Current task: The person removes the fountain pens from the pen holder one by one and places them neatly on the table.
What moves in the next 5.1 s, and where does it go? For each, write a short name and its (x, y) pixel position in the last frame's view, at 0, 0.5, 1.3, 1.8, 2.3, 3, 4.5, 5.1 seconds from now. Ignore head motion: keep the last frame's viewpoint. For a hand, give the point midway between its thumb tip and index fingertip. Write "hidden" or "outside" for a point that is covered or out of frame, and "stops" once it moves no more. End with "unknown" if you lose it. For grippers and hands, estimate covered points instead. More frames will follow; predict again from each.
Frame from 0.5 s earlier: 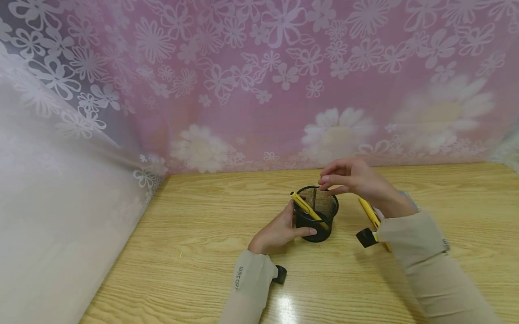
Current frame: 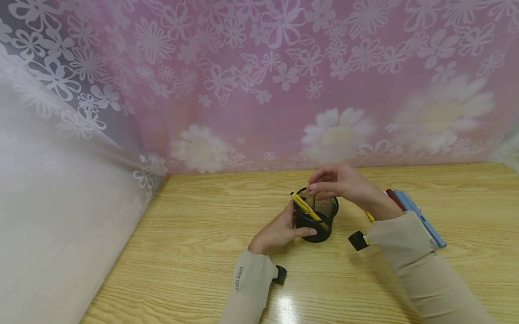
yellow fountain pen: (311, 212) (311, 212) (310, 212) (311, 197) (323, 187) (344, 178) (404, 187) hidden
right hand: (315, 186) (306, 197) (304, 203) (312, 185) (328, 168) (351, 158) (404, 168) unknown

